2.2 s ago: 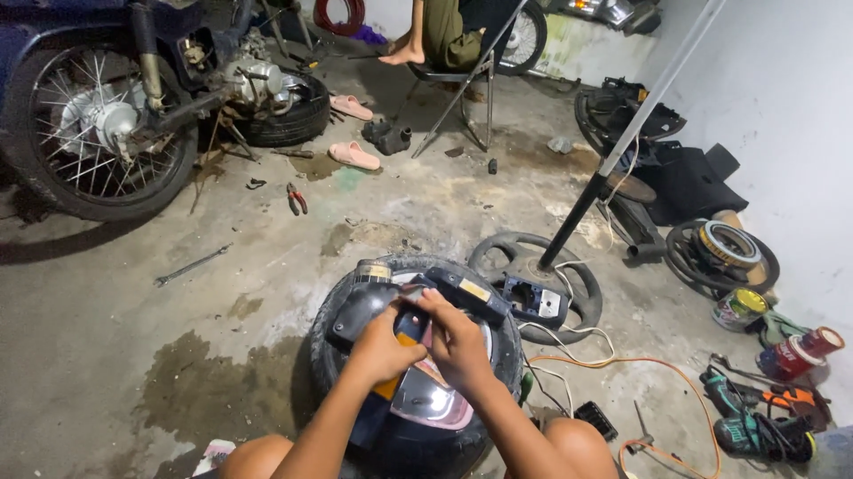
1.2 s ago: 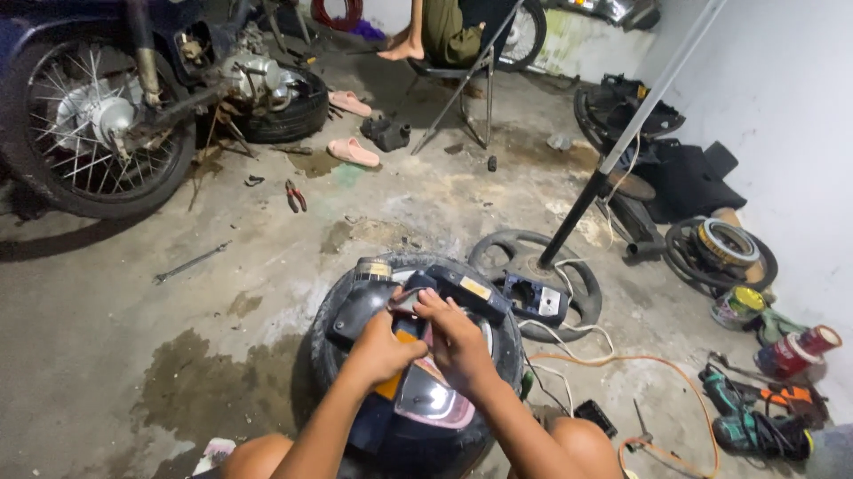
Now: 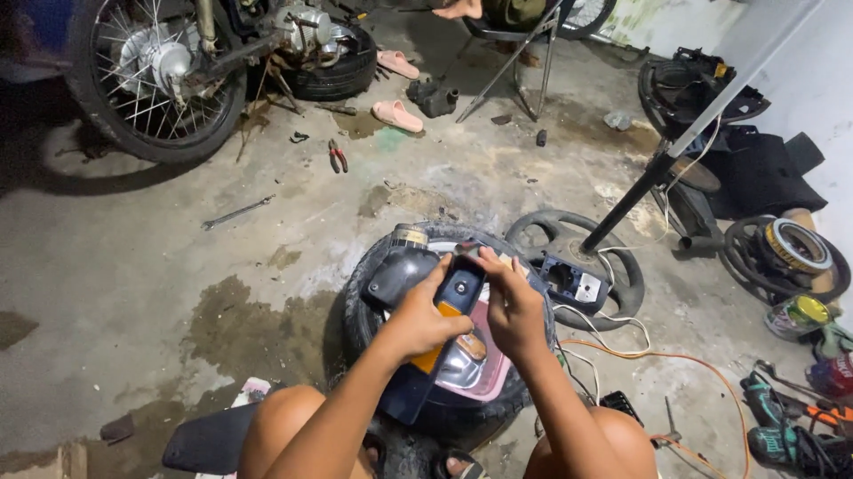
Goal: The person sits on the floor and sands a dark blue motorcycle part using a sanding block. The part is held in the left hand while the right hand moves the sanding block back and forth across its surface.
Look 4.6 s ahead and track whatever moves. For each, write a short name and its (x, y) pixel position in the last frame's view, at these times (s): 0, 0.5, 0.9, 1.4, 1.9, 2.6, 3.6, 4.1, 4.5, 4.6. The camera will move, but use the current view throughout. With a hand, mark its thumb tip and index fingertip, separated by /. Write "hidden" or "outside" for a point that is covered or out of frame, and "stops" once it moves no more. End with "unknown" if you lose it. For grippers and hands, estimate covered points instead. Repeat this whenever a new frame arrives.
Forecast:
dark blue motorcycle cover with orange reflector: (439, 330) (444, 311) (447, 302) (447, 302) (451, 305) (439, 313) (439, 320) stops
dark reddish sanding block: (471, 251) (528, 246) (509, 260) (497, 270) (488, 264) (469, 265) (475, 259) (461, 269) stops
left hand: (472, 338)/(451, 264) (477, 333)/(457, 256) (464, 322)/(448, 242) (465, 319)/(448, 241) (466, 321)/(449, 247) (465, 327)/(446, 254) (469, 335)/(447, 266) (474, 330)/(446, 265) (461, 331)/(438, 267) (461, 328)/(436, 266)
right hand: (494, 280)/(477, 265) (537, 264)/(534, 250) (523, 271)/(517, 258) (509, 276)/(502, 264) (491, 283)/(482, 265) (472, 323)/(467, 258) (468, 324)/(478, 245) (463, 333)/(462, 259) (468, 327)/(459, 259) (470, 328)/(454, 263)

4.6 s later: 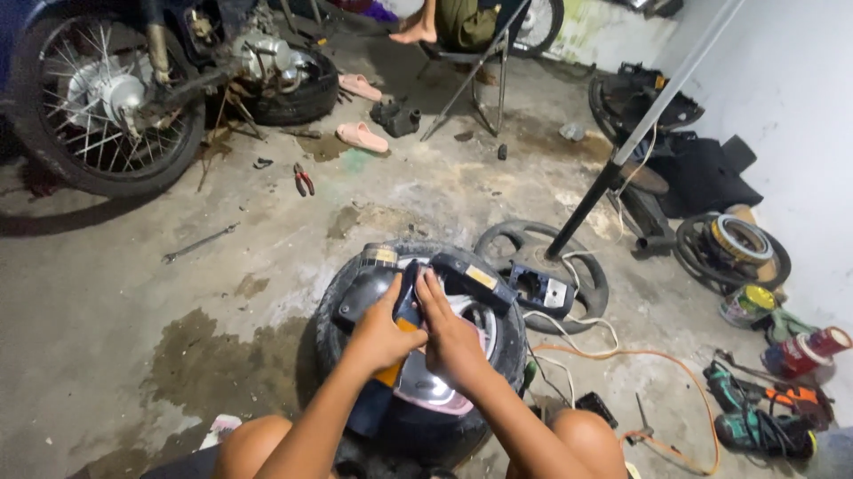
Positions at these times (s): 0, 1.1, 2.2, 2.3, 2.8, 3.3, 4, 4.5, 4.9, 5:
dark reddish sanding block: (418, 283) (424, 278) (427, 279) (425, 277) (432, 279) stops
left hand: (427, 341)/(400, 282) (435, 347)/(409, 282) (431, 346)/(407, 282) (434, 345)/(408, 280) (429, 344)/(411, 276) (438, 347)/(417, 278) (436, 343)/(409, 277) stops
right hand: (437, 340)/(417, 277) (441, 334)/(421, 272) (440, 333)/(423, 273) (438, 341)/(423, 275) (438, 345)/(428, 275) (448, 341)/(429, 267) (448, 334)/(426, 271) (445, 335)/(429, 271) stops

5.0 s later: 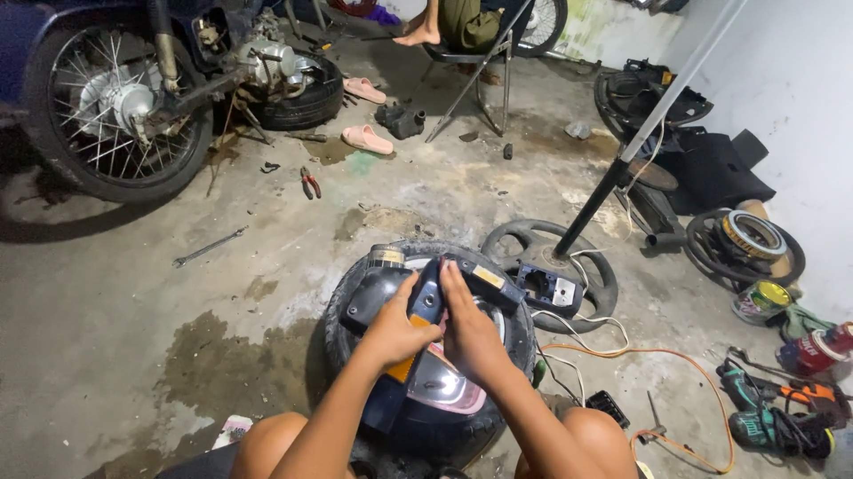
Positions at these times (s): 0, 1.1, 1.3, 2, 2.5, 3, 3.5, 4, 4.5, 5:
dark blue motorcycle cover with orange reflector: (413, 331) (413, 336) (414, 330) (417, 325) (423, 327) (425, 329) (422, 327) (425, 330) stops
dark reddish sanding block: (443, 274) (463, 304) (455, 298) (429, 277) (435, 277) (440, 278) (435, 281) (439, 275) (450, 271) (448, 271)
left hand: (445, 343)/(419, 280) (438, 335)/(417, 273) (437, 329)/(416, 268) (432, 328)/(409, 262) (442, 335)/(417, 266) (440, 335)/(420, 268) (433, 331)/(418, 274) (443, 341)/(423, 278) (449, 343)/(426, 274) (454, 337)/(424, 272)
right hand: (458, 331)/(442, 267) (468, 329)/(454, 289) (514, 198)/(511, 150) (427, 311)/(433, 269) (429, 311)/(438, 269) (433, 313)/(441, 272) (427, 315)/(432, 274) (437, 307)/(438, 268) (452, 293)/(453, 263) (453, 295)/(450, 264)

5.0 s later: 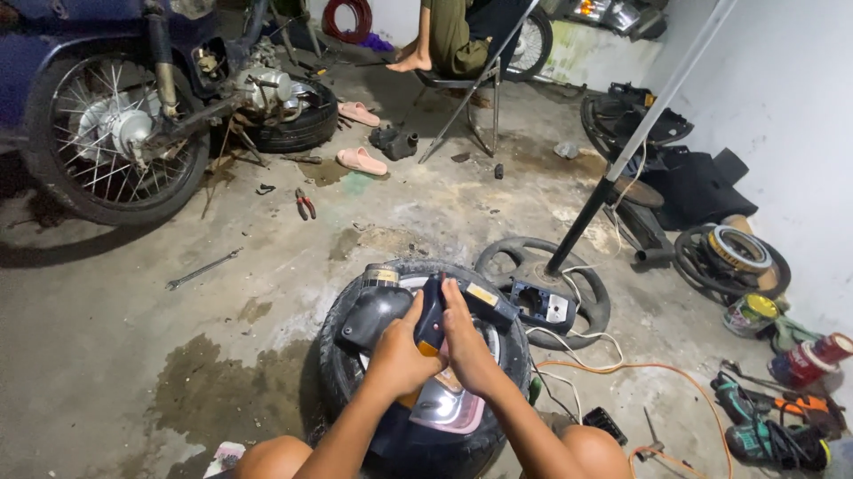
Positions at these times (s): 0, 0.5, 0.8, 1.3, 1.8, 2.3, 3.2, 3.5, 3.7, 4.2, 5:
right hand: (448, 312)/(444, 282) (444, 311)/(447, 281) (446, 312)/(448, 278) (438, 309)/(444, 278) (441, 336)/(446, 343) (434, 327)/(436, 284) (437, 322)/(430, 281) (443, 326)/(432, 292) (459, 307)/(445, 280) (444, 337)/(439, 297) (448, 312)/(444, 282)

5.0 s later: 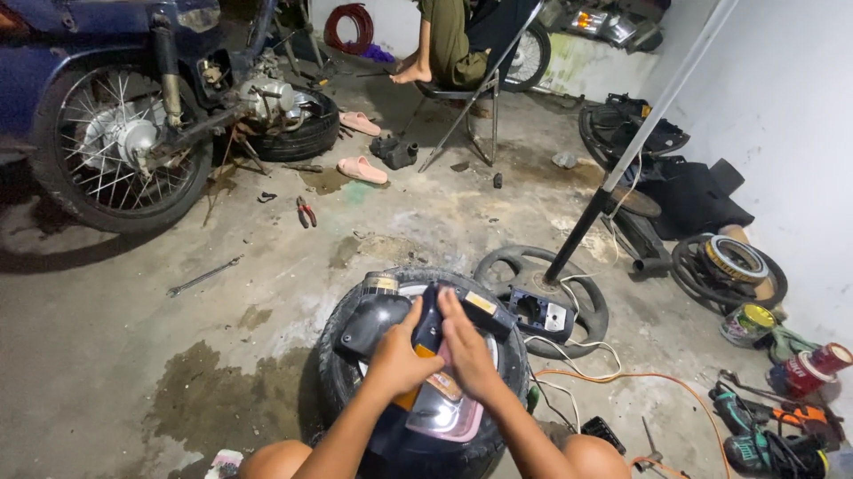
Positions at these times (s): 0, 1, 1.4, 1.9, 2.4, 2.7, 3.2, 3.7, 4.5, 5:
dark blue motorcycle cover with orange reflector: (422, 353) (420, 353) (419, 362) (417, 360) (418, 358) (415, 362) (430, 354) (423, 341) (413, 313) (415, 322)
dark reddish sanding block: (439, 301) (440, 296) (438, 301) (437, 293) (432, 294) (431, 300) (477, 282) (448, 298) (420, 277) (427, 287)
left hand: (443, 360)/(418, 297) (445, 362)/(422, 296) (444, 370)/(417, 304) (448, 371)/(421, 306) (444, 365)/(419, 301) (443, 360)/(421, 298) (448, 376)/(438, 294) (443, 358)/(414, 301) (419, 320)/(402, 284) (421, 341)/(402, 293)
right hand: (445, 320)/(442, 290) (447, 315)/(439, 285) (446, 316)/(437, 289) (445, 321)/(434, 283) (453, 325)/(433, 284) (442, 347)/(428, 291) (470, 302)/(476, 266) (433, 333)/(439, 293) (421, 303)/(423, 275) (424, 305)/(427, 279)

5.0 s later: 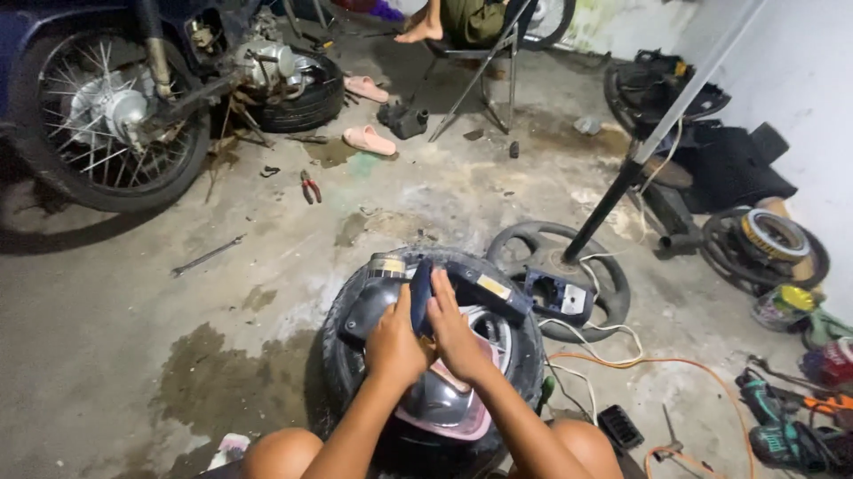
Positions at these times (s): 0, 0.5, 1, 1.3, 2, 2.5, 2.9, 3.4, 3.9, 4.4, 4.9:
dark blue motorcycle cover with orange reflector: (420, 319) (431, 316) (414, 323) (424, 331) (412, 319) (415, 328) (417, 339) (414, 338) (408, 338) stops
dark reddish sanding block: (433, 279) (440, 291) (428, 285) (435, 280) (430, 292) (429, 290) (470, 272) (466, 278) (458, 281) (469, 297) (468, 297)
left hand: (426, 341)/(404, 287) (438, 338)/(418, 295) (421, 332)/(400, 287) (440, 359)/(409, 301) (422, 340)/(399, 292) (429, 339)/(404, 294) (446, 355)/(423, 287) (442, 361)/(411, 289) (437, 356)/(402, 288) stops
right hand: (429, 300)/(433, 270) (428, 312)/(437, 278) (420, 316)/(424, 275) (439, 297)/(436, 268) (423, 321)/(428, 281) (429, 319)/(426, 278) (464, 289)/(465, 260) (463, 295)/(459, 266) (462, 290)/(457, 267) (476, 292)/(470, 279) (469, 298)/(453, 283)

